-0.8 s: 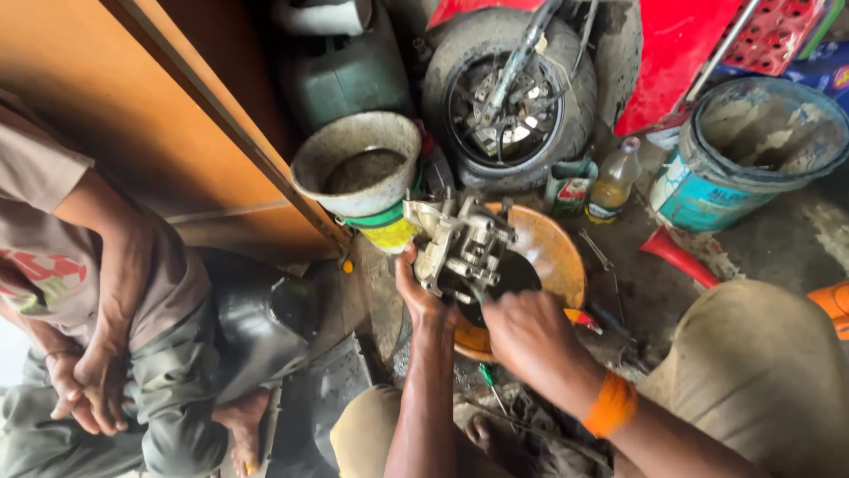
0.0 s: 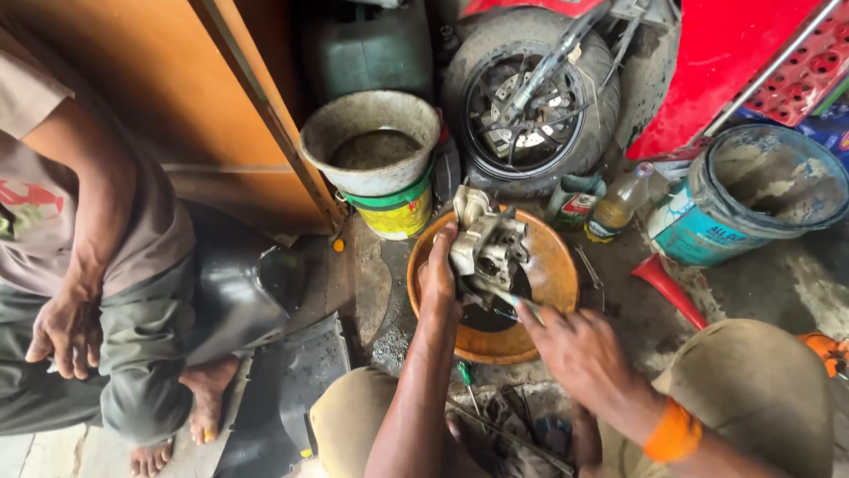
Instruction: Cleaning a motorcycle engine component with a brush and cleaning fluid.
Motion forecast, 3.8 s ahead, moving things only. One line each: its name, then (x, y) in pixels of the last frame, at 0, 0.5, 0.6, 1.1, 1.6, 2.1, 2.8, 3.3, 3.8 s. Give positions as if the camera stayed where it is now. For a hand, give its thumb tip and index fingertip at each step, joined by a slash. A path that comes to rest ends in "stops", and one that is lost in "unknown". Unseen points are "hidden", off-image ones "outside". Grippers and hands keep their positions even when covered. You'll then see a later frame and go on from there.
silver engine cylinder head: (487, 248) (481, 242) (476, 243) (467, 235) (452, 233) (461, 243) (472, 236) (478, 237) (518, 256)
blue and white toothbrush: (519, 303) (505, 284) (496, 297) (488, 286) (480, 276) (524, 278) (500, 274) (557, 305) hidden
left hand: (448, 227)/(464, 237) (444, 232)/(468, 240) (435, 238)/(461, 237) (435, 240)/(459, 240) (408, 246)/(440, 231) (410, 251)/(442, 229) (439, 245)/(452, 241) (478, 256)/(445, 230) (531, 303)/(503, 254)
right hand: (547, 335)/(525, 305) (526, 331)/(514, 289) (512, 342)/(511, 303) (495, 305)/(494, 280) (505, 325)/(498, 291) (539, 301)/(537, 286) (515, 295)/(517, 288) (572, 326)/(566, 310) (537, 293)/(548, 293)

